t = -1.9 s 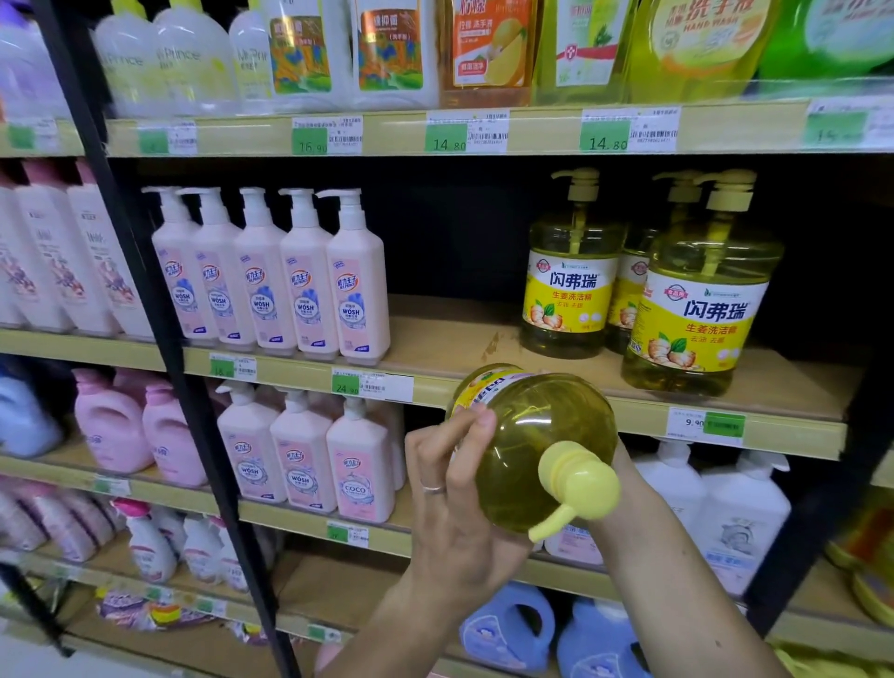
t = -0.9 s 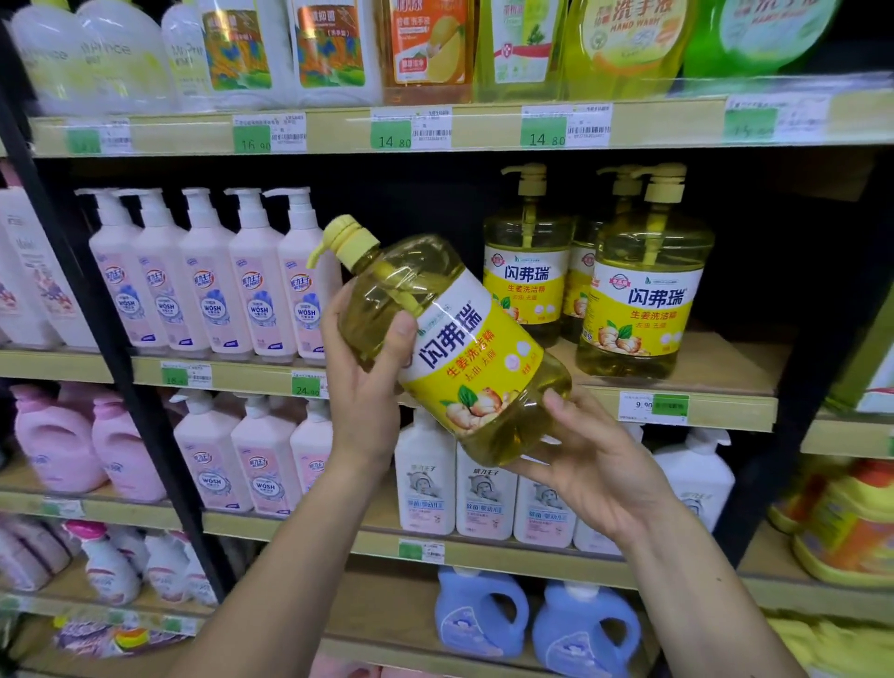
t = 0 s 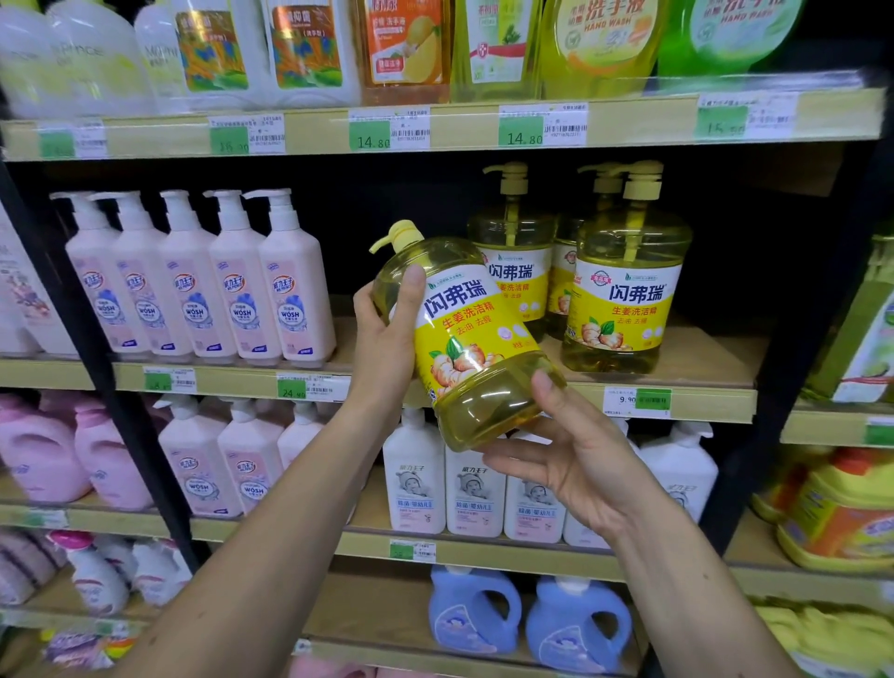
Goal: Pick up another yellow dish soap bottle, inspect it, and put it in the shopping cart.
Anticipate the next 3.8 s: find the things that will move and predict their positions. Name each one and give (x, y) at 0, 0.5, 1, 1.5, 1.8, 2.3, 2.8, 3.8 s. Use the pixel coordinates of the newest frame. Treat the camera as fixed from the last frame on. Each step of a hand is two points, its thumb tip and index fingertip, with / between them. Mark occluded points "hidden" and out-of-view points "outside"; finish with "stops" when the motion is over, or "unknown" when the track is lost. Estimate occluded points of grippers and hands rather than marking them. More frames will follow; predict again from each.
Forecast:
yellow dish soap pump bottle: (465, 340) (475, 324) (474, 346) (467, 355) (465, 365) (480, 370) (476, 348) (467, 347)
left hand: (416, 269)/(398, 282) (397, 282)/(452, 314) (436, 270)/(503, 309) (448, 295)/(502, 315) (442, 306)/(504, 315) (466, 306)/(493, 333) (469, 277)/(482, 308) (432, 271)/(480, 317)
right hand: (525, 383)/(501, 378) (447, 423)/(542, 378) (420, 454)/(529, 401) (491, 432)/(531, 378) (510, 413)/(472, 413) (456, 434)/(522, 387) (498, 399)/(524, 370) (505, 283)/(480, 316)

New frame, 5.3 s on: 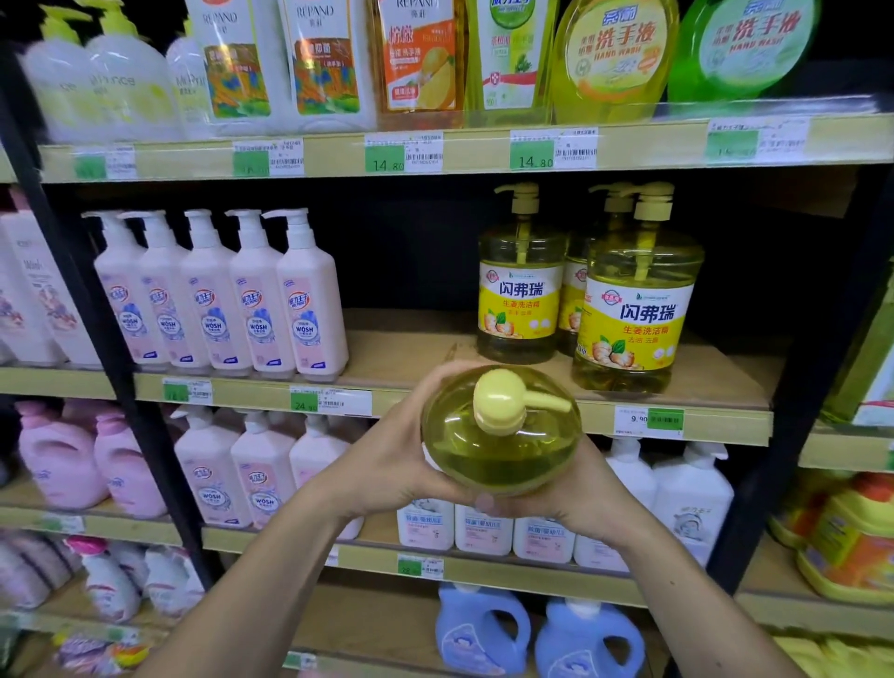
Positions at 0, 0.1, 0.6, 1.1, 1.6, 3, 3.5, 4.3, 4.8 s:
yellow dish soap pump bottle: (500, 431) (499, 440) (497, 415) (480, 392) (467, 388) (475, 399) (472, 395) (498, 414) (517, 364)
left hand: (490, 491)/(488, 365) (487, 496)/(487, 378) (492, 450)/(454, 352) (423, 343)/(474, 356) (411, 344)/(490, 355) (448, 316)/(509, 350) unknown
right hand: (488, 509)/(499, 412) (489, 502)/(504, 402) (478, 501)/(506, 410) (545, 393)/(488, 390) (518, 395)/(518, 354) (516, 389)/(469, 399) (514, 372)/(474, 381) (498, 488)/(501, 425) (518, 434)/(523, 381)

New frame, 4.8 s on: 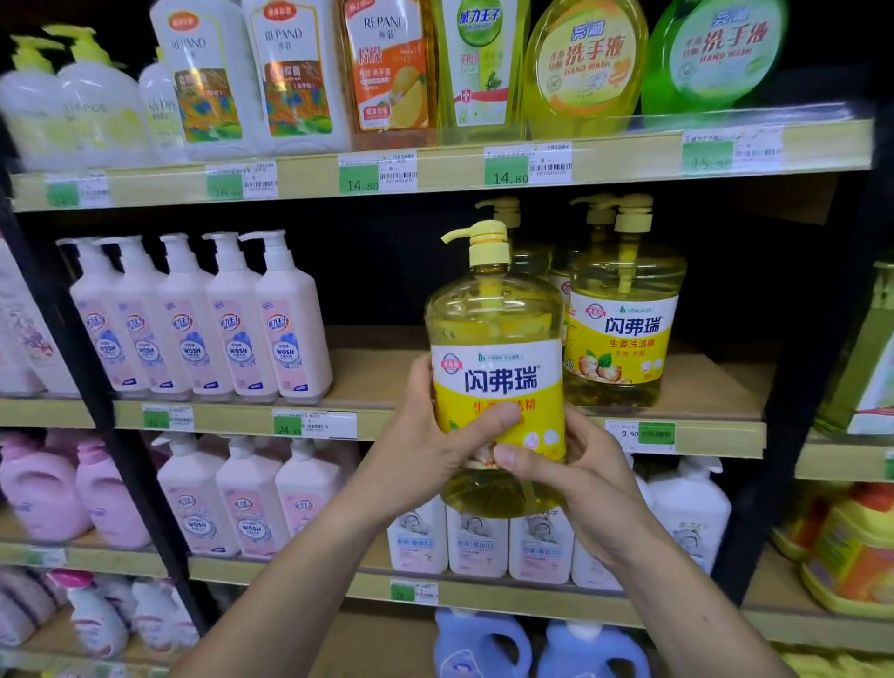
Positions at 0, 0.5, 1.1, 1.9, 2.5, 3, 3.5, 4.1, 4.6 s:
yellow dish soap pump bottle: (497, 384) (485, 321) (492, 314) stops
yellow dish soap pump bottle: (620, 322) (620, 322) (620, 322) (620, 322) (620, 322) (620, 322) (625, 319) (675, 309) (569, 445)
left hand: (514, 406)/(468, 362) (496, 312)/(481, 309) (505, 332)/(471, 297) (502, 341)/(479, 305) (501, 347)/(445, 316) (644, 322)/(583, 304) (619, 323)/(583, 302) (688, 324)/(611, 268) (545, 404)/(533, 377)
right hand: (499, 458)/(506, 401) (499, 316)/(503, 321) (508, 336)/(507, 303) (512, 337)/(516, 301) (563, 371)/(556, 361) (677, 309)/(645, 320) (674, 306)/(633, 318) (754, 314)/(655, 298) (610, 429)/(577, 393)

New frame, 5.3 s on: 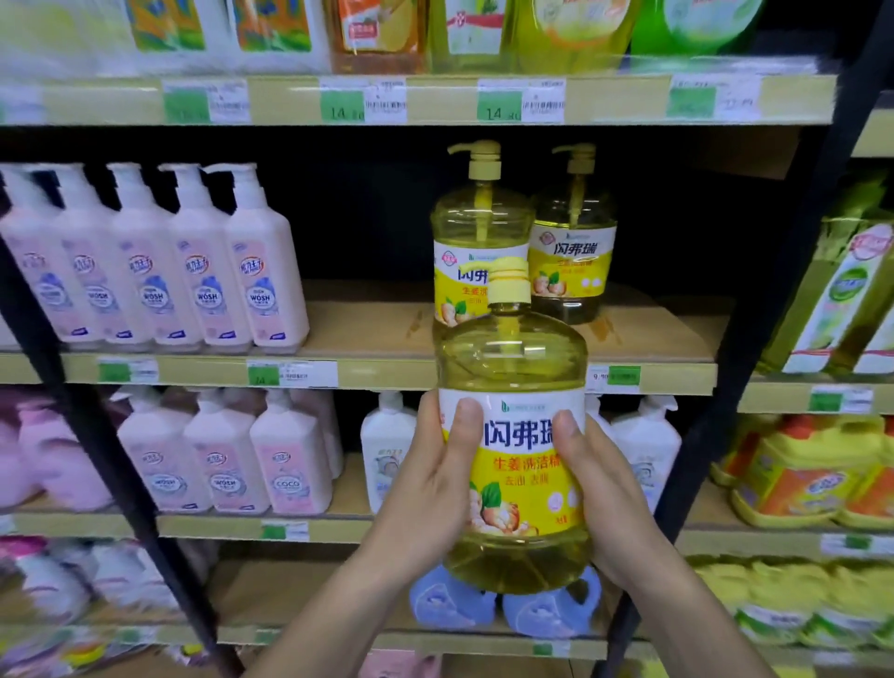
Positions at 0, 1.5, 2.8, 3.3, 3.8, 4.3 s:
yellow dish soap pump bottle: (513, 445) (638, 478) (641, 452) (687, 388) (706, 370) (729, 351)
left hand: (466, 401)/(483, 377) (620, 550)/(570, 395) (575, 361)/(581, 368) (684, 455)/(606, 331) (693, 422)/(670, 311) (734, 450)/(619, 278)
right hand: (546, 409)/(519, 390) (619, 480)/(605, 402) (629, 433)/(569, 405) (665, 316)/(595, 333) (678, 297)/(606, 320) (659, 336)/(619, 338)

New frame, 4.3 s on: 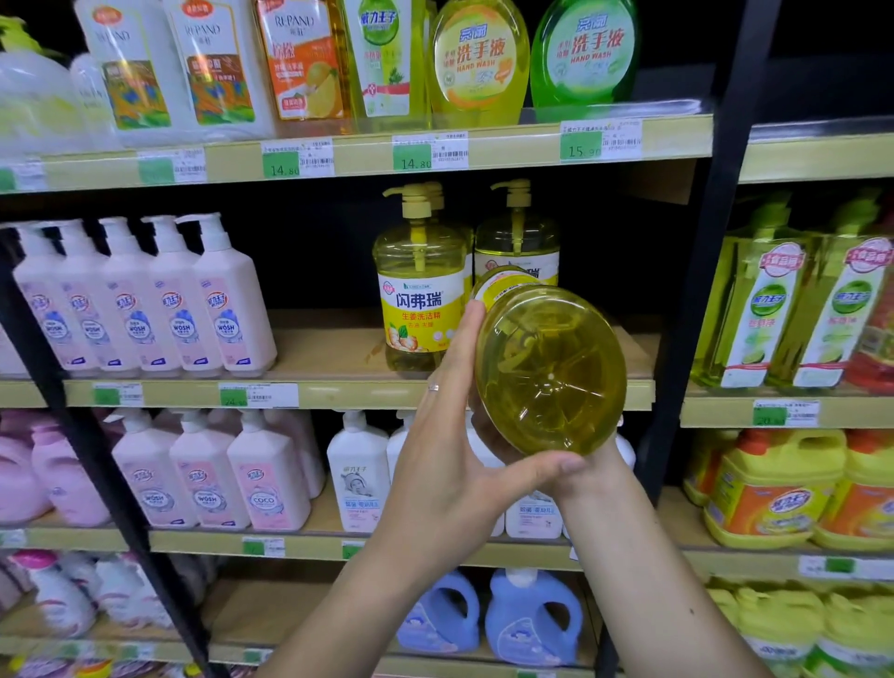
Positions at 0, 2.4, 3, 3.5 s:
yellow dish soap pump bottle: (545, 363) (522, 396) (497, 332) (465, 348)
left hand: (575, 453)/(475, 302) (547, 465)/(459, 380) (549, 402)/(426, 289) (477, 376)/(455, 328)
right hand: (526, 352)/(505, 356) (537, 443)/(501, 368) (519, 287)/(505, 282) (514, 329)/(502, 318)

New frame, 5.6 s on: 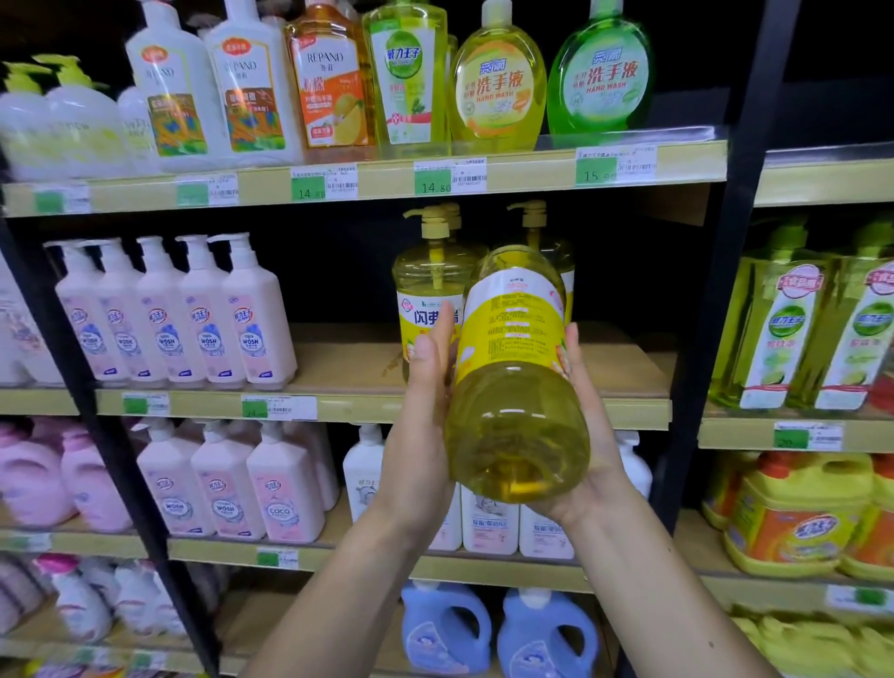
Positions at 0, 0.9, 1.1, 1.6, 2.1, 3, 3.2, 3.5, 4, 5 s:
yellow dish soap pump bottle: (514, 370) (510, 336) (506, 336) (516, 341) (523, 352) (498, 352) (511, 381) (514, 399) (522, 436) (461, 399)
left hand: (431, 329)/(464, 304) (534, 390)/(457, 293) (458, 333)/(461, 302) (455, 305)/(472, 294) (460, 286)/(462, 327) (503, 395)/(483, 355) (519, 446)/(476, 366) (516, 473)/(484, 402) (508, 467)/(486, 404) (439, 371)/(511, 380)
right hand: (563, 328)/(481, 352) (564, 270)/(476, 312) (542, 260)/(473, 300) (542, 281)/(490, 309) (537, 290)/(497, 320) (524, 381)/(530, 316) (512, 416)/(527, 340) (504, 473)/(522, 365) (503, 480)/(535, 382) (508, 404)/(495, 366)

